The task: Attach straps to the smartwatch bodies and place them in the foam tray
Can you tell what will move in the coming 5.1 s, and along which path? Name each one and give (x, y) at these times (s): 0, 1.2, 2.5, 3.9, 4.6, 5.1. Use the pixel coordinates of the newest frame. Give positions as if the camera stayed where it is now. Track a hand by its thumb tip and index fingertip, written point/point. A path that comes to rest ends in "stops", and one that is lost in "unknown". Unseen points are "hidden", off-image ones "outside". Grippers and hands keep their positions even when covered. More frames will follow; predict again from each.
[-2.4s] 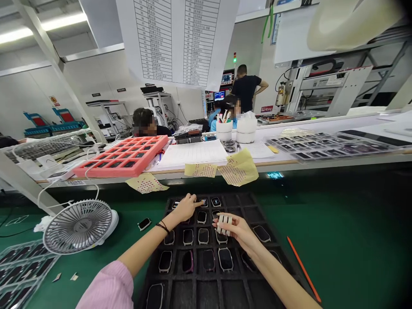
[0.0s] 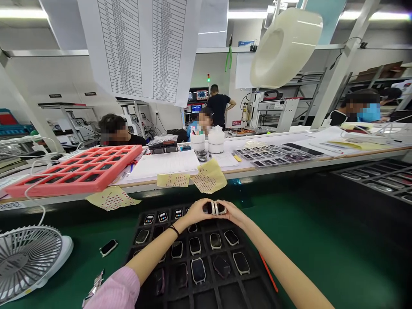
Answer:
stack of silver and purple smartwatch bodies: hidden hidden (177, 228) (144, 236) (145, 260) (146, 288)
left hand: (215, 219)/(216, 205) (207, 211)/(203, 210) (174, 237)/(184, 229) (136, 246)/(150, 235) outside/(154, 272) (108, 289)/(109, 286)
right hand: (217, 199)/(212, 204) (222, 206)/(223, 202) (215, 207)/(216, 204) (199, 258)/(197, 251) (124, 306)/(136, 275) (148, 270)/(147, 260)

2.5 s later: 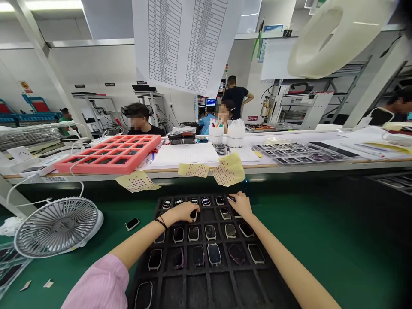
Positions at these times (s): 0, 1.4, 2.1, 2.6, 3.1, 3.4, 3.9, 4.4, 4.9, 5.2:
stack of silver and purple smartwatch bodies: (194, 214) (164, 217) (167, 236) (171, 258) (173, 258) (172, 258) (165, 266) (162, 276) (160, 297) (167, 276)
left hand: (191, 221)/(200, 216) (156, 224)/(169, 217) (158, 279)/(177, 247) (135, 256)/(135, 254) (135, 255)/(136, 254) (138, 251)/(140, 251) (145, 277)/(151, 278) (143, 290)/(149, 297) outside/(136, 301) (128, 258)/(128, 257)
right hand: (230, 199)/(230, 196) (218, 241)/(215, 235) (154, 269)/(160, 248) (173, 244)/(170, 236) (173, 244)/(172, 234) (173, 243)/(167, 237) (168, 248)/(154, 248) (161, 260)/(150, 277) (153, 283)/(148, 269) (163, 260)/(160, 247)

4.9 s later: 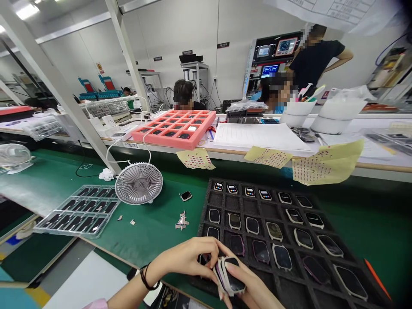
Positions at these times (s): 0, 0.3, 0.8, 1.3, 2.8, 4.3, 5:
stack of silver and purple smartwatch bodies: (230, 275) (236, 259) (239, 252) (238, 247) (244, 240) (233, 275) (227, 273)
left hand: (220, 285)/(210, 270) (188, 223)/(187, 222) (183, 220)/(183, 220) (226, 239)/(226, 229) (181, 220)/(180, 223) (229, 287)/(230, 287) (218, 279)/(221, 279)
right hand: (225, 261)/(211, 241) (234, 243)/(222, 226) (241, 236)/(226, 221) (243, 240)/(241, 217) (250, 235)/(254, 216) (228, 255)/(218, 275) (223, 256)/(213, 265)

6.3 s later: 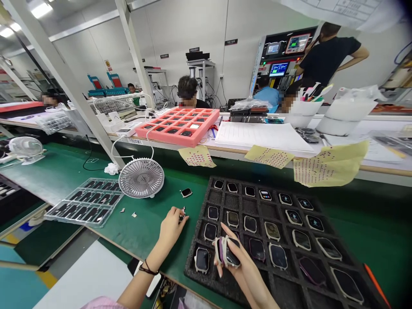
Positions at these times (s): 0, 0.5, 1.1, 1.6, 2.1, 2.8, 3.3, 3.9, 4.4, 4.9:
stack of silver and purple smartwatch bodies: (227, 251) (237, 249) (279, 258) (319, 275) (353, 283) (332, 232) (320, 221) (345, 220) (347, 221) (371, 221)
left hand: (185, 215)/(183, 217) (187, 217)/(187, 218) (278, 251)/(283, 248) (329, 273)/(330, 269) (364, 292)/(360, 279) (325, 243)/(351, 221) (321, 233)/(332, 215) (326, 218)/(313, 198) (286, 193)/(296, 195) (297, 195)/(307, 192)
right hand: (229, 237)/(222, 223) (242, 237)/(234, 219) (285, 257)/(284, 232) (332, 280)/(329, 250) (360, 286)/(362, 259) (329, 224)/(339, 203) (332, 221)/(313, 208) (342, 217)/(327, 210) (346, 212)/(334, 208) (368, 212)/(357, 209)

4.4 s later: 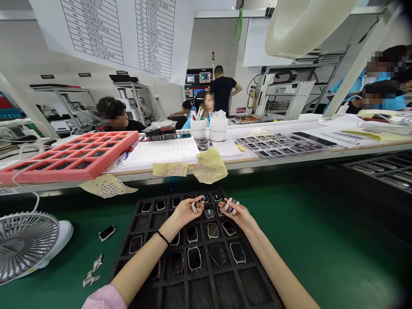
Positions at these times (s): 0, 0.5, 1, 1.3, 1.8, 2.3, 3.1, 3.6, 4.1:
stack of silver and purple smartwatch bodies: (230, 207) (241, 201) (241, 201) (241, 202) (240, 201) (240, 202) (238, 203) (229, 207) (180, 217)
left hand: (196, 199)/(204, 198) (208, 197)/(215, 191) (204, 196)/(214, 193) (196, 198)/(205, 195) (196, 205)/(209, 202) (203, 206)/(215, 202) (211, 208)/(222, 205) (149, 213)/(161, 203) (153, 227)/(158, 208)
right hand: (228, 201)/(225, 199) (237, 196)/(235, 195) (238, 196)/(236, 194) (238, 197)/(236, 194) (237, 197)/(235, 195) (237, 197)/(235, 195) (237, 197)/(234, 195) (225, 202)/(223, 199) (174, 219)/(174, 211)

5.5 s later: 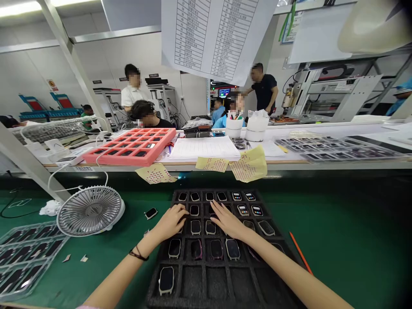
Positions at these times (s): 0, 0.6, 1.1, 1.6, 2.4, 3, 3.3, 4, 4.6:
stack of silver smartwatch bodies: hidden (176, 225) (195, 226) (212, 226) (230, 227) (231, 244) (207, 256) (200, 251) (194, 252)
left hand: (185, 219)/(190, 214) (178, 230)/(183, 221) (196, 234)/(203, 223) (207, 232)/(218, 224) (228, 233)/(235, 224) (223, 247)/(238, 226) (196, 264)/(213, 232) (145, 240)/(148, 239) (180, 239)/(183, 238)
right hand: (210, 218)/(208, 204) (212, 247)/(204, 227) (233, 267)/(223, 248) (236, 267)/(226, 250) (240, 265)/(229, 249) (229, 249)/(229, 228) (198, 257)/(198, 235) (201, 239)/(195, 232) (195, 246)/(193, 230)

